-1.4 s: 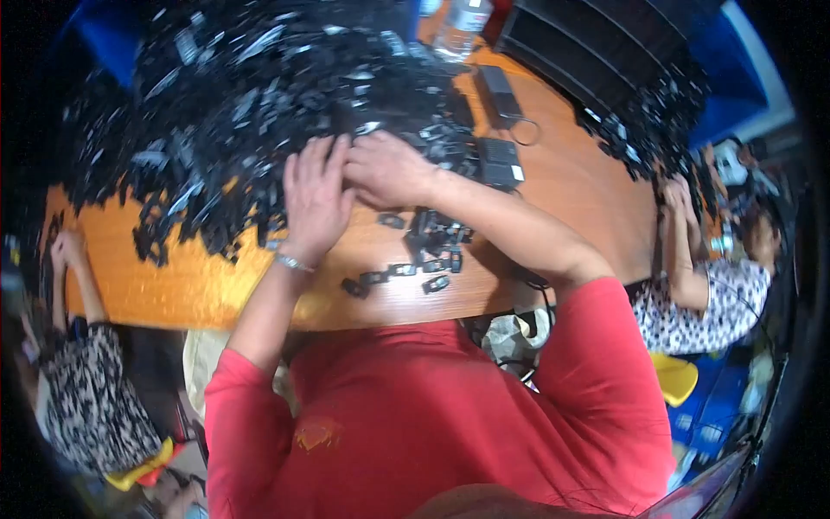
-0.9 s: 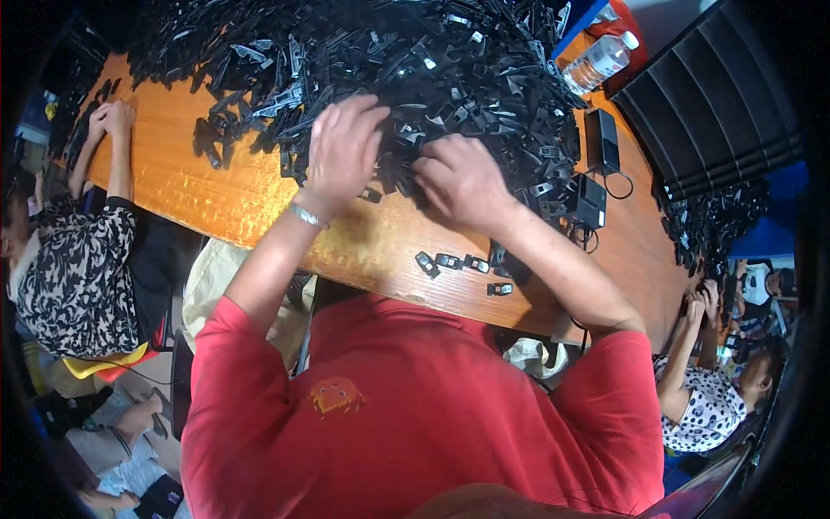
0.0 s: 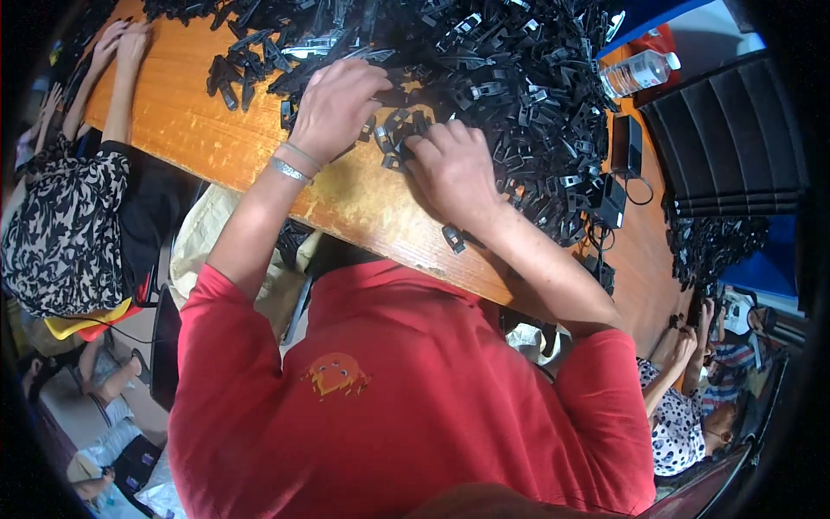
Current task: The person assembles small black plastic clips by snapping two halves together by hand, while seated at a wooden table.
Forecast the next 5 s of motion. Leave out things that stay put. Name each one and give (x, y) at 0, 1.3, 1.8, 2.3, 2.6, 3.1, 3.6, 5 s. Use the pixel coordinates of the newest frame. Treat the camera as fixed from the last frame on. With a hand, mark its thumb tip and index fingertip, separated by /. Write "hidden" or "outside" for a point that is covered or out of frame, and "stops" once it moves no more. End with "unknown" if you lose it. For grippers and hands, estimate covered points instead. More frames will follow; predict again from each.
long black plastic clip half: hidden hidden (365, 189) (359, 171) (346, 191) (369, 189) (365, 186) hidden
short black plastic clip half: hidden (417, 158) (381, 191) (380, 179) (378, 187) (397, 180) (383, 179) hidden
left hand: (376, 101)/(383, 85) (355, 186)/(364, 168) (350, 190)/(358, 150) (366, 196)/(367, 148) (357, 198)/(355, 182) (358, 199)/(356, 184) (366, 192)/(361, 178) (339, 127)/(331, 108)
right hand: (413, 167)/(412, 146) (437, 145)/(439, 127) (378, 205)/(382, 185) (379, 193)/(384, 170) (393, 200)/(398, 184) (406, 192)/(405, 174) (392, 192)/(389, 176) (415, 195)/(411, 182)

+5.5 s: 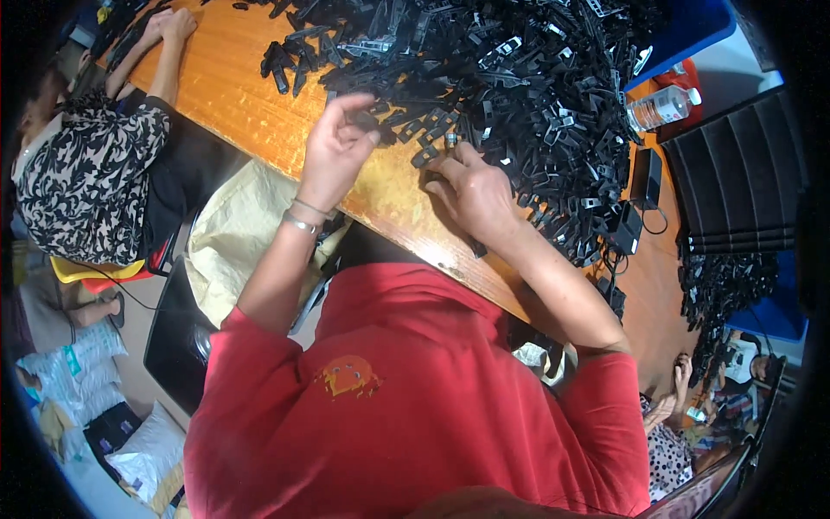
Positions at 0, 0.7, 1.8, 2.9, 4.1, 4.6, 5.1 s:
long black plastic clip half: (367, 122) (372, 175) hidden hidden hidden hidden hidden
short black plastic clip half: (431, 178) (396, 173) hidden hidden hidden hidden hidden
long black plastic clip half: hidden hidden (402, 108) (389, 157) (313, 195) hidden hidden
short black plastic clip half: hidden hidden hidden (423, 175) (333, 195) hidden hidden
left hand: (379, 134)/(368, 102) (367, 182)/(367, 168) (394, 117)/(394, 102) (370, 162)/(392, 145) (297, 206)/(301, 188) (337, 122)/(336, 105) (352, 115)/(345, 105)
right hand: (435, 188)/(434, 170) (400, 180)/(402, 164) (392, 171)/(388, 161) (426, 185)/(428, 171) (368, 183)/(369, 171) (380, 129)/(377, 118) (378, 133)/(376, 122)

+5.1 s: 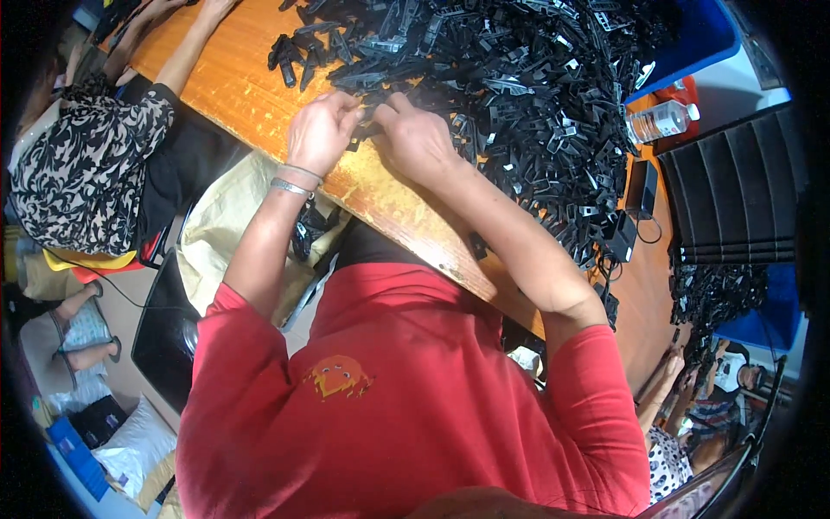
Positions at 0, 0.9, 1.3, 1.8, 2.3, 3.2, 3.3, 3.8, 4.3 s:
long black plastic clip half: (367, 113) (368, 164) (386, 169) (381, 188) (372, 185) hidden hidden hidden hidden
short black plastic clip half: hidden hidden hidden hidden hidden hidden hidden (420, 177) (398, 165)
left hand: (358, 114)/(351, 104) (366, 178)/(353, 172) (365, 176)/(387, 162) (365, 197)/(370, 179) (361, 192)/(359, 178) (357, 93)/(364, 67) (359, 92)/(370, 68) (375, 180)/(384, 162) (360, 177)/(360, 164)
right hand: (383, 134)/(382, 122) (411, 132)/(422, 115) (423, 190)/(427, 182) (426, 202)/(424, 186) (403, 195)/(405, 178) (375, 161)/(369, 151) (383, 167)/(380, 159) (418, 192)/(423, 173) (404, 173)/(400, 157)

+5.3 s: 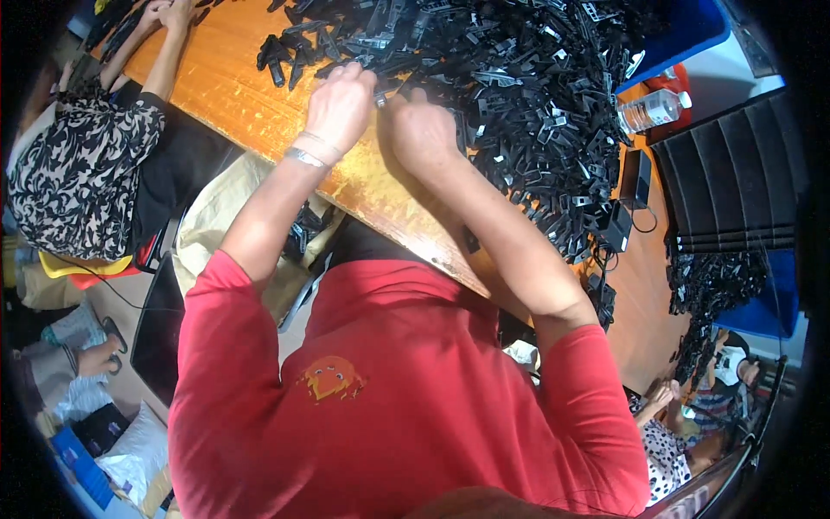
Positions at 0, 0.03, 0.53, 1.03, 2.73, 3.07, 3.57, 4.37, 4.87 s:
long black plastic clip half: hidden hidden (357, 121) (364, 157) hidden hidden hidden hidden hidden
long black plastic clip half: hidden hidden hidden hidden hidden hidden (384, 131) (370, 163) (358, 166)
left hand: (367, 97)/(369, 84) (367, 96)/(368, 84) (352, 133)/(348, 121) (347, 151)/(358, 142) (396, 110)/(399, 96) (404, 113)/(403, 106) (363, 137)/(365, 129) (353, 158)/(372, 142) (352, 175)/(353, 156)
right hand: (387, 118)/(397, 115) (388, 118)/(399, 115) (399, 124)/(404, 115) (409, 183)/(409, 168) (396, 172)/(395, 163) (406, 179)/(405, 169) (417, 163)/(416, 146) (401, 172)/(401, 158) (387, 180)/(389, 162)

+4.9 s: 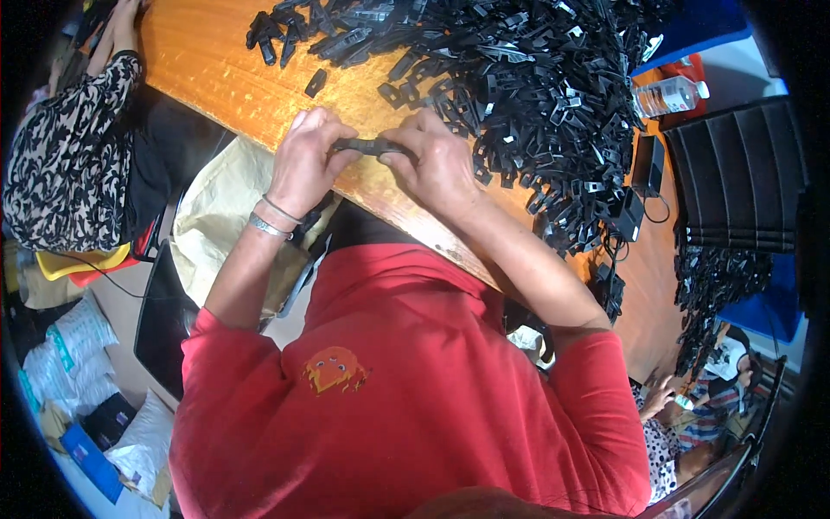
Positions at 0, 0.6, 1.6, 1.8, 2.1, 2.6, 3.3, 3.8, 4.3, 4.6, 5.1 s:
long black plastic clip half: (354, 145) (296, 175) hidden hidden hidden hidden hidden hidden hidden hidden hidden
short black plastic clip half: (384, 147) (315, 172) hidden hidden hidden hidden hidden hidden hidden hidden hidden
long black plastic clip half: hidden hidden hidden (335, 30) (337, 127) (337, 135) hidden hidden hidden hidden hidden
short black plastic clip half: (315, 83) (315, 83) (328, 132) (366, 140) (384, 125) (364, 131) hidden hidden hidden hidden hidden
long black plastic clip half: hidden hidden hidden hidden hidden hidden hidden (350, 65) (358, 80) (351, 113) (337, 128)
short black plastic clip half: hidden hidden hidden hidden hidden hidden hidden hidden (377, 147) (379, 149) (368, 130)
left hand: (348, 155)/(348, 135) (281, 190)/(285, 172) (355, 46)/(347, 27) (336, 42)/(328, 10) (332, 140)/(323, 126) (332, 142)/(324, 132) (341, 82)/(336, 66) (357, 70)/(352, 60) (354, 89)/(354, 79) (343, 105)/(350, 93) (331, 136)/(329, 120)
right hand: (386, 160)/(388, 140) (331, 171)/(327, 155) (331, 143)/(336, 131) (369, 150)/(371, 138) (388, 135)/(393, 118) (375, 139)/(369, 124) (381, 102)/(387, 93) (366, 126)/(375, 108) (388, 155)/(386, 144) (389, 158)/(387, 145) (373, 142)/(375, 127)

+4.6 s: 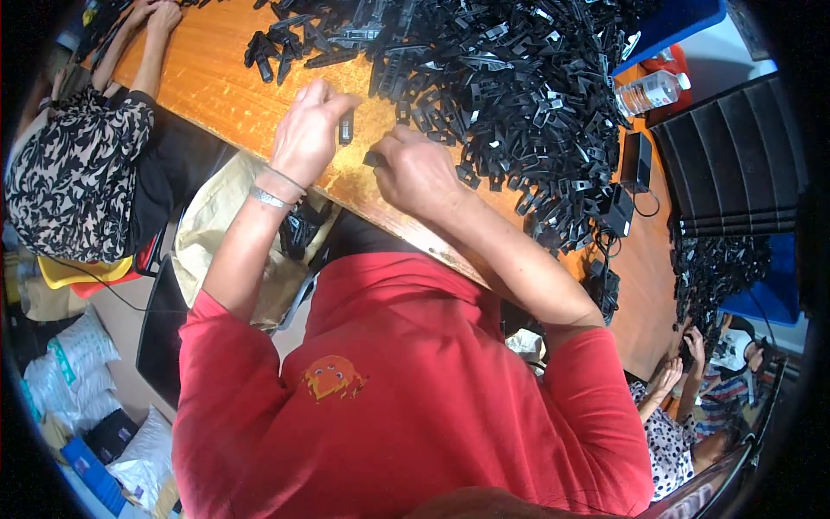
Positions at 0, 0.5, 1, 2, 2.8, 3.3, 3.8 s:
long black plastic clip half: (346, 126) (333, 140) (317, 144) hidden hidden hidden hidden
short black plastic clip half: (373, 160) (362, 142) (335, 141) hidden hidden hidden hidden
long black plastic clip half: hidden hidden hidden (364, 82) (341, 125) (335, 133) hidden
short black plastic clip half: hidden hidden hidden hidden (369, 120) (354, 131) hidden
left hand: (338, 119)/(345, 107) (328, 149)/(326, 133) (323, 154)/(316, 144) (344, 102)/(351, 90) (334, 133)/(331, 121) (339, 139)/(334, 126) (271, 156)/(279, 134)
right hand: (383, 167)/(380, 156) (368, 153)/(369, 139) (339, 148)/(343, 147) (383, 112)/(397, 110) (374, 134)/(383, 126) (366, 133)/(362, 127) (398, 135)/(403, 121)

